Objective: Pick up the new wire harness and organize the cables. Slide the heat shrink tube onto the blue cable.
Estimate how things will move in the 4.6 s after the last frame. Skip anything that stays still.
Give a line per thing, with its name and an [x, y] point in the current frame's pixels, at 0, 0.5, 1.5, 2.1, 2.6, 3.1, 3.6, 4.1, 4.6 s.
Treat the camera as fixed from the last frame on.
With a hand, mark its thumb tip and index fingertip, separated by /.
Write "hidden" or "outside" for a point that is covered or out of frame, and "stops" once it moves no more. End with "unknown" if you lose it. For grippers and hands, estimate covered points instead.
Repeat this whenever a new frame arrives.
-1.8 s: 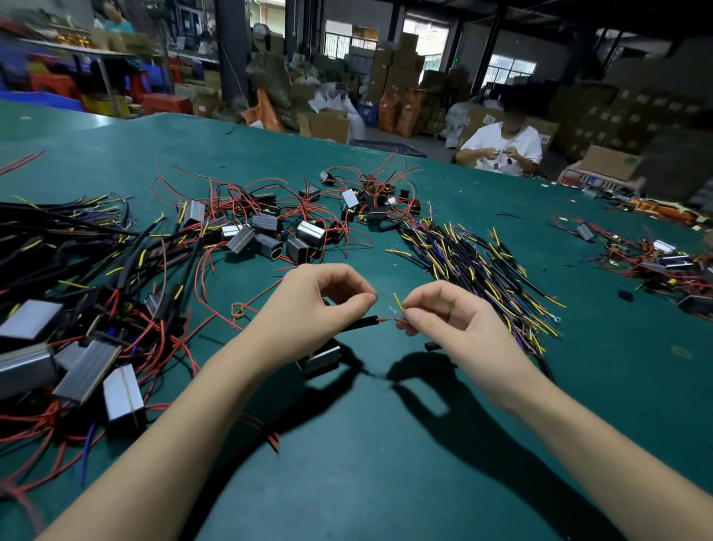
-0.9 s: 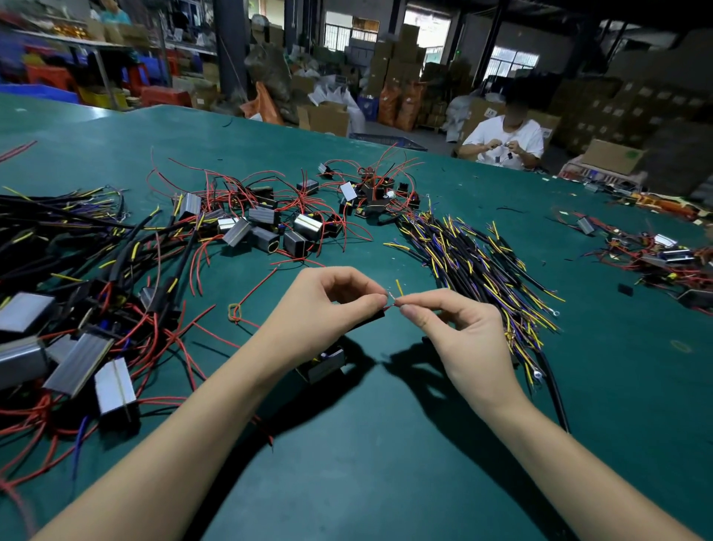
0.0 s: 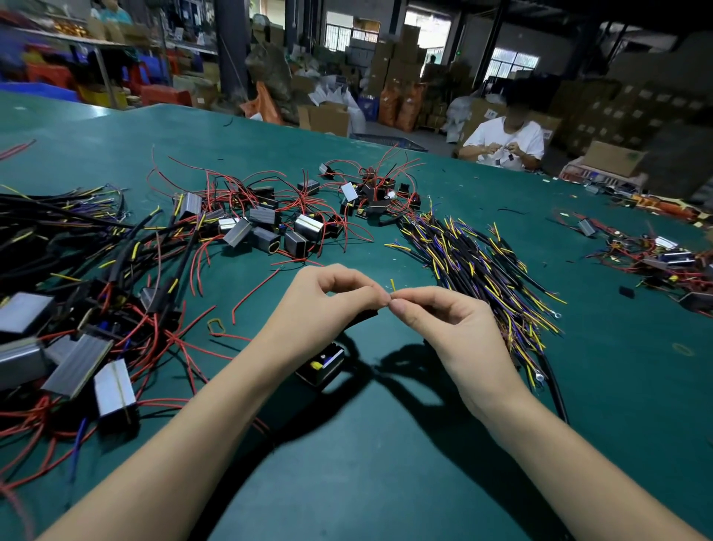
silver driver module with red leads: [322, 366] [322, 368] [327, 377] [315, 373] [336, 371] [327, 375] [317, 374] [317, 385] [317, 377]
black cable with yellow and blue wires: [397, 292] [426, 324] [432, 321] [419, 322] [422, 315] [430, 305] [415, 325] [433, 318] [424, 331]
left hand: [385, 295]/[392, 304] [388, 293]/[386, 310] [396, 316]/[392, 308] [396, 301]/[380, 310] [401, 299]/[394, 306] [398, 300]/[393, 309] [396, 315]/[391, 323] [401, 327]/[386, 315] [398, 310]/[391, 331]
right hand: [391, 304]/[387, 301] [390, 301]/[386, 301] [398, 303]/[394, 307] [394, 303]/[392, 304] [403, 290]/[404, 300] [392, 309]/[393, 309] [399, 307]/[400, 317] [398, 313]/[400, 323] [405, 311]/[402, 321]

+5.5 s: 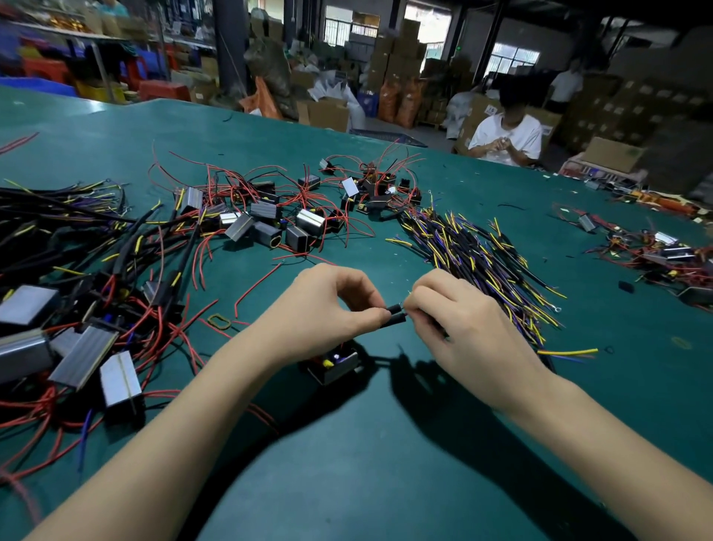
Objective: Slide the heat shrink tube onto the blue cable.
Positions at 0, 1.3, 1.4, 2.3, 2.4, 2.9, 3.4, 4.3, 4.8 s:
silver driver module with red leads: [333, 364] hidden hidden [334, 362] [337, 364] [343, 368] [340, 347] [333, 311] [132, 398]
black cable with yellow and blue wires: [435, 325] [433, 310] [433, 313] [457, 318] [458, 319] [454, 318] [448, 322] [435, 255] [136, 198]
left hand: [390, 314]/[385, 316] [408, 306]/[411, 305] [409, 309]/[412, 308] [398, 327]/[406, 326] [403, 328]/[413, 323] [413, 320]/[425, 313] [410, 328]/[421, 321] [361, 268]/[358, 271] [69, 268]/[86, 266]
right hand: [412, 307]/[413, 315] [424, 318]/[421, 299] [432, 315]/[432, 319] [448, 313]/[444, 312] [449, 311]/[445, 313] [446, 308]/[439, 312] [435, 314]/[432, 314] [430, 256]/[425, 254] [189, 206]/[184, 204]

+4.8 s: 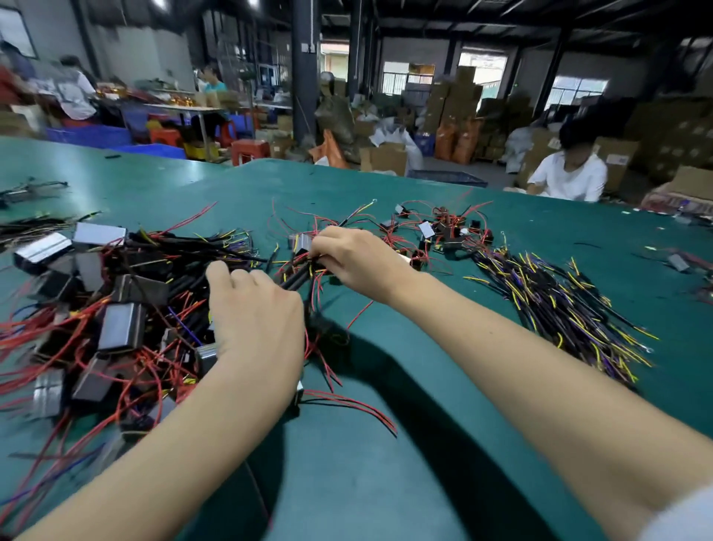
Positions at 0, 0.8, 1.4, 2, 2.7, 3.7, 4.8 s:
silver driver module with red leads: [296, 393] [286, 379] [279, 369] stops
black cable with yellow and blue wires: [317, 252] [295, 271] [324, 295] stops
driver module with red and black leads: hidden hidden hidden hidden hidden [392, 255] [473, 294]
left hand: [265, 297]/[266, 296] [344, 328]/[302, 297] [455, 327]/[453, 339] [389, 310]/[389, 322] [380, 303]/[397, 310] [370, 294]/[373, 274] [448, 262]/[437, 242]
right hand: [324, 253]/[317, 251] [319, 288]/[291, 272] [483, 256]/[474, 262] [371, 258]/[367, 252] [363, 231]/[360, 235] [368, 195]/[365, 199] [503, 199]/[506, 205]

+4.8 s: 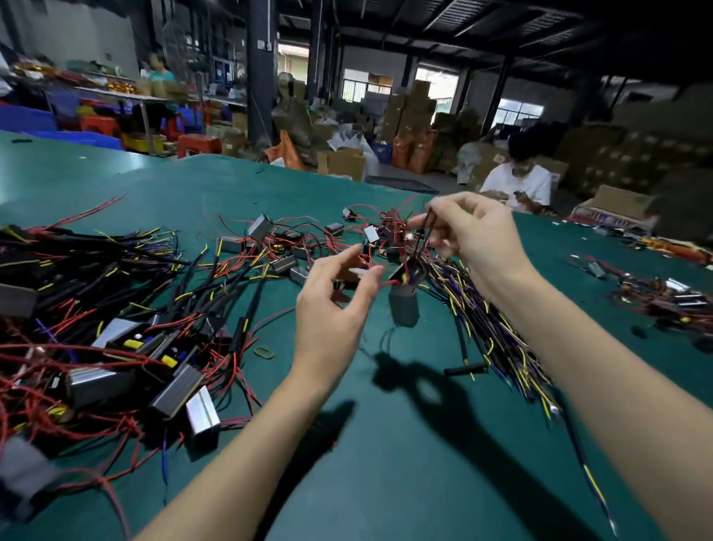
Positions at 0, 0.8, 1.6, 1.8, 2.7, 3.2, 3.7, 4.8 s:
driver module with red and black leads: [403, 301] [408, 341] [402, 362] [405, 362] [379, 367] hidden hidden [380, 384]
black heat shrink tube: [466, 369] [466, 369] [457, 367] [474, 298] [439, 299] [472, 283] [463, 296] [417, 336]
left hand: [376, 268]/[366, 246] [393, 290]/[398, 296] [389, 312]/[397, 299] [394, 299]/[408, 288] [412, 307]/[427, 313] [398, 307]/[413, 309] [403, 311]/[416, 302] [402, 371]/[406, 346]
right hand: [432, 204]/[434, 210] [464, 267]/[463, 270] [454, 365]/[450, 362] [468, 307]/[470, 302] [421, 307]/[420, 305] [466, 281]/[455, 273] [463, 291]/[450, 288] [402, 341]/[403, 341]

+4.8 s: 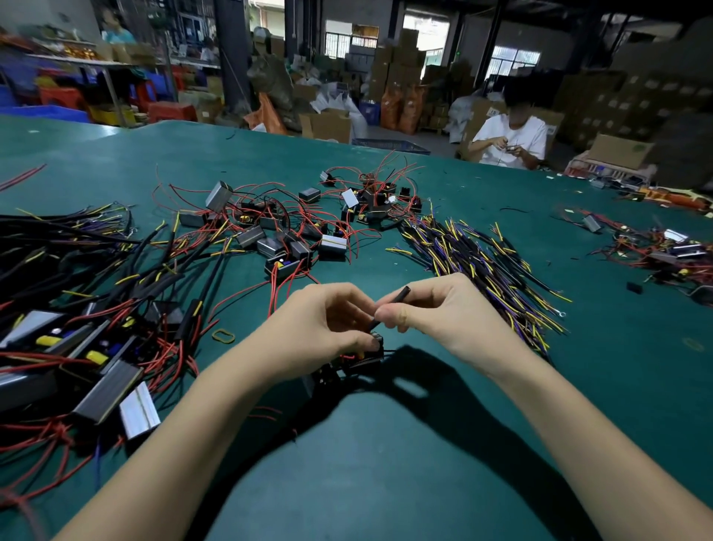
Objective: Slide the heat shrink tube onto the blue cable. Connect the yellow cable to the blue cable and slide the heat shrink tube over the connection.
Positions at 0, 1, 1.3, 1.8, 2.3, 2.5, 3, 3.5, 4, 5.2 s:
driver module with red and black leads: [351, 363] [355, 359] [354, 363] [339, 360] [364, 342] [358, 331] [332, 317] [334, 318] [338, 318] [318, 298]
black heat shrink tube: [389, 308] [374, 305] [371, 302] [364, 297] [379, 301] [371, 296] [306, 247] [311, 246] [327, 258] [322, 261]
black heat shrink tube: hidden hidden hidden hidden hidden hidden hidden [377, 214] [376, 257] [403, 286]
left hand: [375, 347]/[378, 320] [379, 336]/[356, 329] [397, 319]/[386, 307] [380, 305]/[371, 313] [404, 335]/[398, 319] [388, 322]/[381, 326] [337, 274]/[338, 282] [341, 275]/[343, 283] [346, 281]/[350, 269] [348, 281]/[351, 288]
right hand: [373, 315]/[373, 314] [390, 289]/[383, 280] [375, 291]/[377, 296] [391, 268]/[391, 280] [405, 280]/[404, 289] [403, 276]/[398, 286] [394, 222]/[397, 218] [381, 212]/[381, 211] [360, 259]/[352, 240] [399, 280]/[389, 276]

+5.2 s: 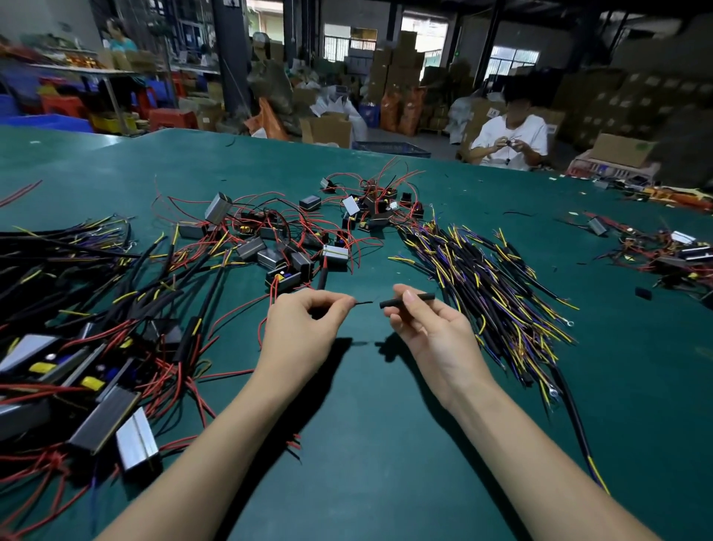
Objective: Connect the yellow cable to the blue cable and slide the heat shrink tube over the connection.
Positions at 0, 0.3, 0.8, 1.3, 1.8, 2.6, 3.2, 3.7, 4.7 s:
driver module with red and black leads: [320, 313] [324, 316] [325, 320] [313, 320] [318, 319] [335, 331] [351, 345] [340, 341] [349, 351]
black heat shrink tube: [323, 280] [327, 280] [328, 283] [318, 280] [323, 281] [345, 287] [353, 292] [356, 307] [356, 317]
black heat shrink tube: [407, 300] [412, 296] [408, 300] [399, 300] [407, 304] [392, 299] [387, 308] [366, 322] [360, 324]
left hand: [350, 295]/[353, 302] [354, 300]/[357, 304] [355, 301]/[358, 305] [347, 299]/[351, 304] [352, 301]/[356, 306] [361, 305]/[375, 286] [363, 320]/[361, 325] [371, 333]/[380, 304] [375, 320]/[373, 314]
right hand: [403, 294]/[392, 289] [410, 288]/[400, 287] [402, 293]/[395, 291] [395, 298]/[389, 291] [403, 300]/[394, 296] [386, 297]/[380, 294] [374, 309]/[370, 311] [359, 332]/[352, 333] [375, 302]/[374, 310]

